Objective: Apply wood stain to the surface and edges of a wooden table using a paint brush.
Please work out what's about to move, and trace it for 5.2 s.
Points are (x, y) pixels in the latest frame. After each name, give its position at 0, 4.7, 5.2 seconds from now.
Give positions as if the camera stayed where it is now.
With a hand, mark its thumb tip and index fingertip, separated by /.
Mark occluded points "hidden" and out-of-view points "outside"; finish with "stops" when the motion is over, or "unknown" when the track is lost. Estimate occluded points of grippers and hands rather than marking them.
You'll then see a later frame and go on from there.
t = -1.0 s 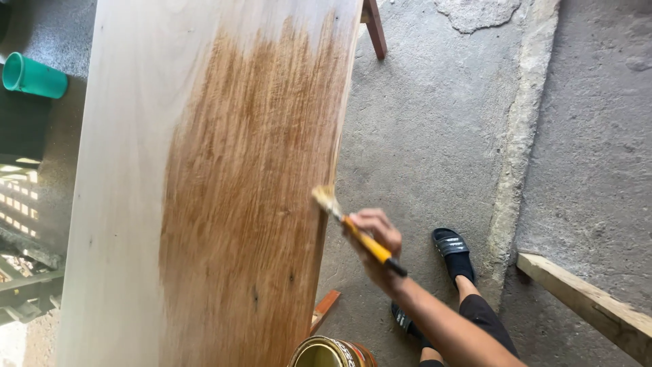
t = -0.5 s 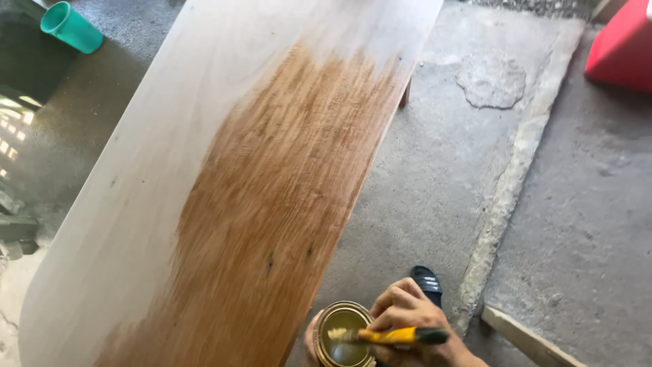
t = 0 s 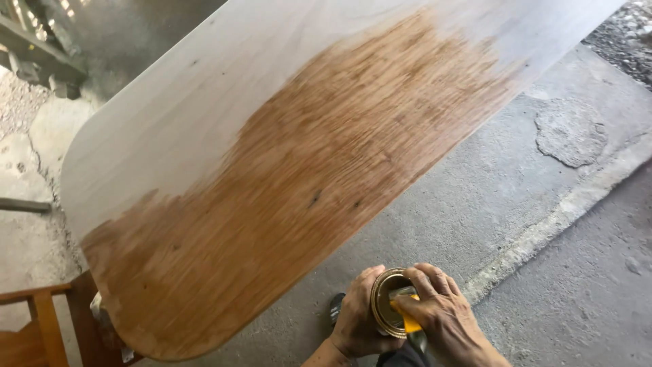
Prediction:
yellow-handled paint brush: (409, 314) (460, 248) (437, 225)
right hand: (411, 317)/(397, 300) (452, 255)/(453, 246) (434, 223)/(440, 212)

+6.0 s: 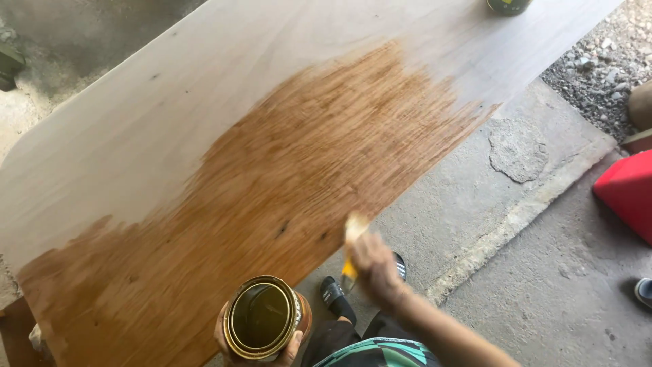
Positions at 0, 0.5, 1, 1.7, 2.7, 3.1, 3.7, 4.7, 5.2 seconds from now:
yellow-handled paint brush: (351, 255) (427, 164) (415, 161) (344, 220) (161, 284) (199, 275) (222, 252) (194, 271) (205, 234)
open orange can of wood stain: (267, 319) (263, 308) (258, 311) (237, 312) outside outside outside outside outside
left hand: (296, 332)/(227, 302) (291, 321)/(222, 299) (288, 316)/(214, 301) (271, 314)/(196, 318) outside outside outside outside outside
right hand: (360, 255)/(354, 243) (420, 156)/(426, 160) (407, 157)/(407, 160) (332, 225)/(333, 222) (161, 298)/(159, 290) (198, 278)/(197, 279) (229, 248)/(227, 262) (194, 265)/(190, 270) (214, 237)/(211, 243)

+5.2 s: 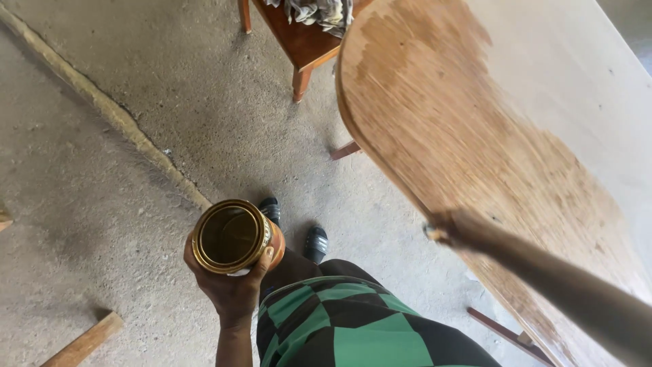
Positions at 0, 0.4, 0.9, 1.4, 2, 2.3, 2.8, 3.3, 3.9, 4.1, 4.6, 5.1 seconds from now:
yellow-handled paint brush: (436, 231) (406, 193) (415, 142) (391, 96) (409, 86) (397, 145) (416, 56) (383, 142) (366, 179) (431, 129) (397, 204) (427, 194)
open orange can of wood stain: (236, 238) (244, 234) (246, 239) (246, 240) (237, 230) (233, 220) (241, 210) (242, 195) (250, 179) (250, 177) (250, 171) (257, 166)
left hand: (270, 251)/(197, 230) (275, 246)/(205, 226) (277, 248)/(205, 233) (278, 250)/(206, 236) (271, 240)/(198, 227) (269, 227)/(195, 218) (274, 220)/(202, 206) (273, 207)/(203, 188) (278, 198)/(214, 168) (278, 198)/(215, 165) (278, 192)/(217, 156) (286, 190)/(230, 145)
right hand: (433, 241)/(424, 232) (409, 198)/(391, 193) (409, 153)/(406, 145) (383, 100)/(387, 102) (401, 92)/(404, 88) (397, 146)/(397, 141) (411, 66)/(419, 62) (380, 149)/(391, 149) (365, 179)/(376, 184) (424, 148)/(428, 143) (407, 204)/(414, 213) (432, 190)/(442, 198)

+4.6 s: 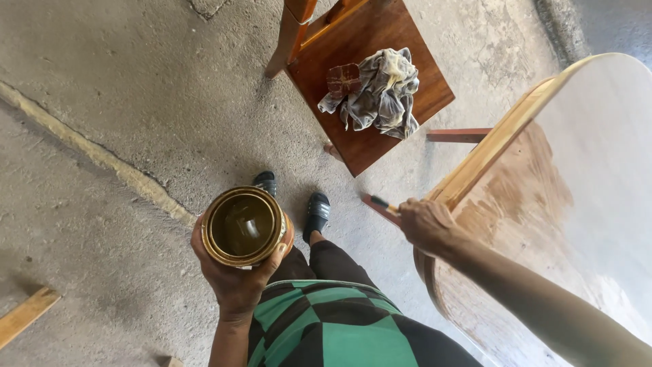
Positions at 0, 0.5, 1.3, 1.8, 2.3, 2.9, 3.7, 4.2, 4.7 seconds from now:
yellow-handled paint brush: (394, 212) (426, 205) (352, 257) (363, 275) (464, 228) (473, 138) (474, 135) (417, 213) (433, 154)
open orange can of wood stain: (246, 227) (253, 221) (333, 249) (323, 240) (330, 243) (261, 267) (246, 263) (249, 257) (249, 257)
left hand: (280, 248)/(204, 215) (288, 243)/(219, 203) (344, 274)/(320, 214) (342, 272)/(327, 216) (350, 269)/(323, 218) (292, 276)/(221, 256) (282, 276)/(205, 255) (285, 270)/(209, 249) (284, 270)/(209, 248)
right hand: (404, 213)/(411, 220) (430, 201)/(440, 209) (339, 257)/(341, 245) (353, 284)/(344, 265) (449, 233)/(447, 226) (461, 149)/(475, 147) (471, 126)/(476, 130) (413, 204)/(413, 203) (420, 155)/(425, 160)

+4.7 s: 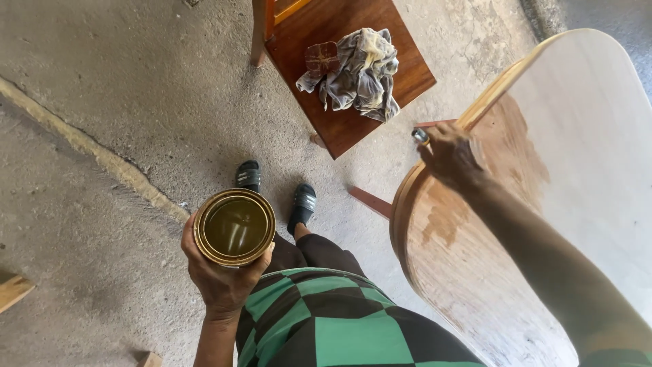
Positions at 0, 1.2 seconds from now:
yellow-handled paint brush: (427, 146) (478, 133)
open orange can of wood stain: (234, 228) (227, 216)
left hand: (270, 245)/(193, 214) (265, 238)/(187, 194)
right hand: (414, 146)/(419, 151) (467, 143)/(472, 142)

